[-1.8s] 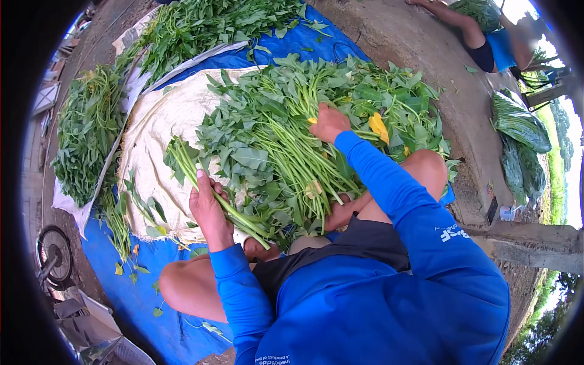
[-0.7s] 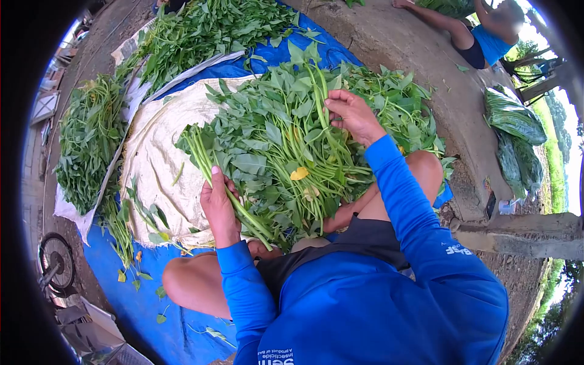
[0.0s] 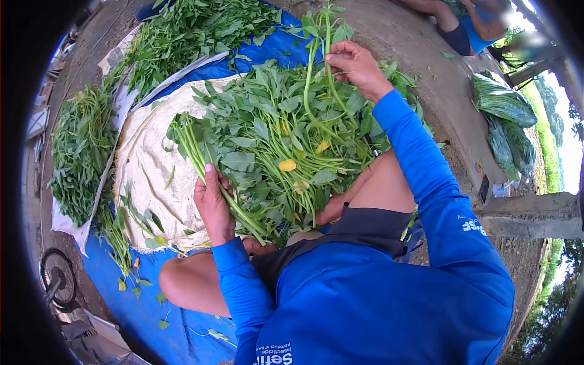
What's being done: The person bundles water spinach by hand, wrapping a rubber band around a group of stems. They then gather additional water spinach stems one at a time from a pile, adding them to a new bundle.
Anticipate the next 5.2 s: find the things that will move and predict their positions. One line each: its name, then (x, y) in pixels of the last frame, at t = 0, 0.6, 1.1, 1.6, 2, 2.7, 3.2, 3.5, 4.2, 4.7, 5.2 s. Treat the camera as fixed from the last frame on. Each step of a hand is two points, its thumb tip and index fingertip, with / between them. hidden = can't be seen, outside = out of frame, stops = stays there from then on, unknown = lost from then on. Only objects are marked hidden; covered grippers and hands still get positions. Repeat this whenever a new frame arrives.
bundle of water spinach: (204, 167) (224, 148) (223, 168) (139, 214) (145, 210) (220, 157) (205, 174) (199, 172) (182, 176) (193, 172) (189, 173)
pair of water spinach stems: (319, 73) (267, 105) (250, 134) hidden hidden hidden hidden hidden hidden hidden hidden
left hand: (210, 166)/(221, 179) (235, 160)/(250, 167) (239, 167)/(242, 169) (135, 210)/(150, 218) (150, 203)/(160, 210) (233, 165)/(239, 163) (214, 165)/(222, 173) (199, 164)/(212, 175) (178, 172)/(191, 184) (194, 167)/(207, 176) (195, 161)/(202, 169)
right hand: (330, 57)/(330, 52) (278, 132)/(275, 123) (266, 151)/(268, 142) (276, 174)/(278, 170) (266, 141)/(259, 141) (260, 190)/(254, 175) (277, 149)/(270, 145) (273, 196)/(266, 190) (320, 131)/(317, 127) (293, 225)/(295, 222) (298, 148)/(297, 147)

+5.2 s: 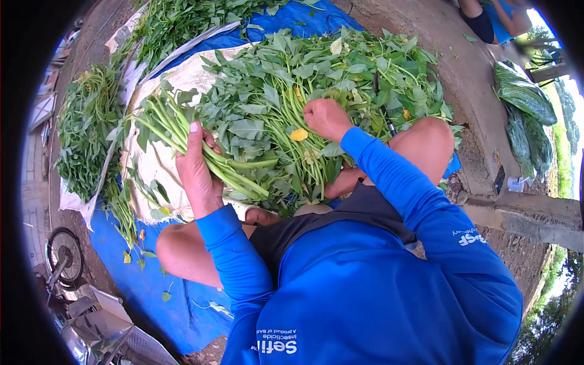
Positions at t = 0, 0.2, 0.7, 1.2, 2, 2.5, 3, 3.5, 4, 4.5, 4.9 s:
bundle of water spinach: (187, 137) (200, 142) (179, 150) (200, 125) (192, 141) (198, 133) (192, 131) (198, 133) (202, 139) (207, 129) (217, 122)
water spinach stem: hidden (290, 86) (302, 57) (285, 57) hidden hidden hidden hidden hidden hidden hidden
water spinach stem with yellowish leaf: hidden hidden hidden hidden hidden hidden hidden hidden (320, 85) (355, 44) (353, 44)
left hand: (193, 124)/(201, 133) (207, 131)/(212, 139) (189, 141)/(199, 147) (229, 127)/(231, 129) (195, 130)/(208, 139) (210, 126)/(217, 132) (199, 122)/(208, 133) (206, 120)/(213, 130) (215, 128)/(217, 135) (226, 125)/(228, 134) (244, 127)/(247, 131)
right hand: (309, 115)/(308, 114) (290, 103)/(295, 99) (309, 62)/(308, 59) (294, 96)/(297, 83) (292, 178)/(287, 172) (309, 208)/(310, 203) (267, 178)/(270, 173) (321, 118)/(322, 120) (316, 91)/(318, 94) (369, 55)/(360, 52) (360, 66)/(349, 55)

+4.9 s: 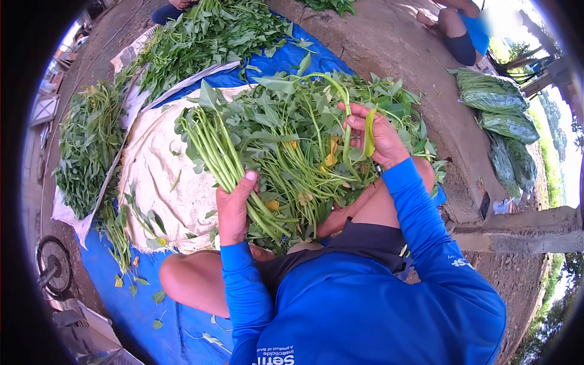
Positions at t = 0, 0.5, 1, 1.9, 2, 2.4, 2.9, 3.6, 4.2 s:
bundle of water spinach: (226, 166) (246, 156) (236, 171) (212, 173) (211, 172) (191, 172) (200, 170) (216, 161) (220, 168)
water spinach stem with yellowish leaf: (345, 99) (282, 140) hidden hidden hidden hidden hidden hidden hidden
left hand: (250, 173)/(252, 175) (274, 171)/(278, 165) (245, 164)/(252, 166) (223, 166)/(226, 168) (223, 165)/(227, 168) (199, 158)/(204, 162) (202, 165)/(211, 170) (213, 173)/(224, 180) (217, 170)/(229, 179)
right hand: (350, 119)/(341, 108) (295, 180)/(290, 165) (288, 187)/(282, 179) (299, 211)/(296, 207) (297, 209)/(297, 214) (319, 245)/(319, 239) (289, 226)/(282, 222) (326, 146)/(321, 137) (284, 208)/(281, 204)

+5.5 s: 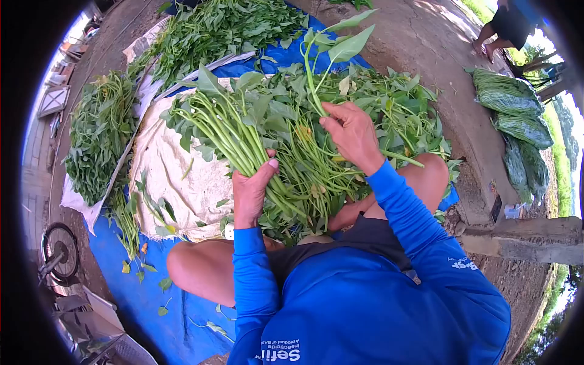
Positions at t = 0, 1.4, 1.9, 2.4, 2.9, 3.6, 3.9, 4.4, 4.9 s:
bundle of water spinach: (242, 151) (260, 150) (245, 151) (244, 147) (229, 148) (227, 162) (239, 162) (239, 165) (240, 160)
water spinach stem: hidden hidden hidden hidden hidden hidden hidden (313, 131) (323, 88)
left hand: (273, 163)/(271, 154) (277, 157)/(274, 160) (249, 158)/(258, 169) (246, 160)/(259, 167) (233, 152)/(249, 162) (231, 168)/(241, 181) (243, 167)/(250, 177) (249, 171)/(256, 175) (255, 169)/(261, 171)
right hand: (327, 120)/(325, 107) (254, 123)/(244, 117) (305, 210)/(309, 211) (309, 210)/(314, 217) (355, 191)/(351, 176) (279, 212)/(274, 205) (310, 155)/(311, 151) (313, 134)/(313, 135) (322, 106)/(325, 97)

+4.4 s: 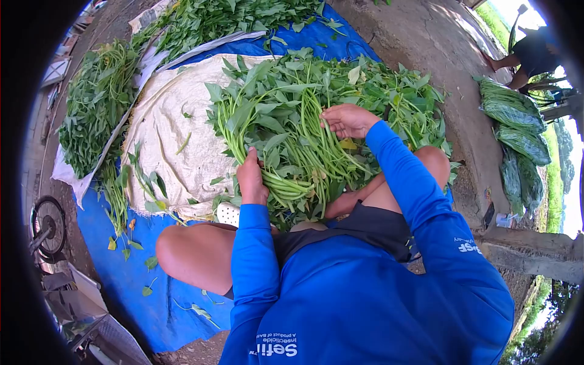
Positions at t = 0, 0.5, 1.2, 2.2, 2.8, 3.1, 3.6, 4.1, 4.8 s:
bundle of water spinach: (242, 141) (243, 136) (247, 149) (228, 133) (243, 134) (237, 136) (262, 133) (253, 145) (244, 133)
water spinach stem: (323, 114) (341, 71) (256, 135) hidden hidden hidden hidden hidden hidden
water spinach stem: hidden hidden hidden hidden (331, 125) (343, 81) (270, 127) hidden hidden
left hand: (252, 148)/(258, 153) (259, 146)/(264, 149) (258, 150)/(267, 151) (240, 137)/(245, 132) (258, 142)/(259, 143) (254, 143)/(255, 146) (270, 139)/(290, 142) (269, 146)/(273, 148) (255, 137)/(263, 136)
right hand: (322, 117)/(322, 118) (339, 89)/(343, 80) (271, 155)/(266, 143) (313, 221)/(318, 223) (332, 141)/(331, 137) (346, 105)/(344, 99) (286, 143)/(284, 138) (299, 145)/(293, 136) (326, 169)/(323, 165)

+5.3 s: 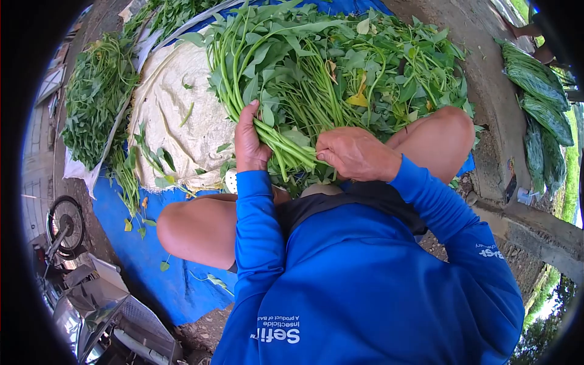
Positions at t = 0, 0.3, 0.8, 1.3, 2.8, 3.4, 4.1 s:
bundle of water spinach: (239, 100) (231, 99) (239, 102) (255, 86) (238, 102) (262, 98) (263, 112)
curved water spinach stem: hidden hidden hidden hidden (381, 5) (309, 11) hidden
left hand: (253, 102)/(262, 98) (249, 98)/(257, 95) (255, 104)/(262, 100) (275, 107)/(279, 105) (255, 103)/(259, 102) (280, 101)/(285, 102) (282, 121)/(287, 121)
right hand: (322, 154)/(325, 150) (394, 94)/(394, 81) (318, 152)/(328, 153) (301, 111)/(300, 108) (385, 19)/(380, 15) (322, 43)/(325, 34) (288, 71)/(292, 76)

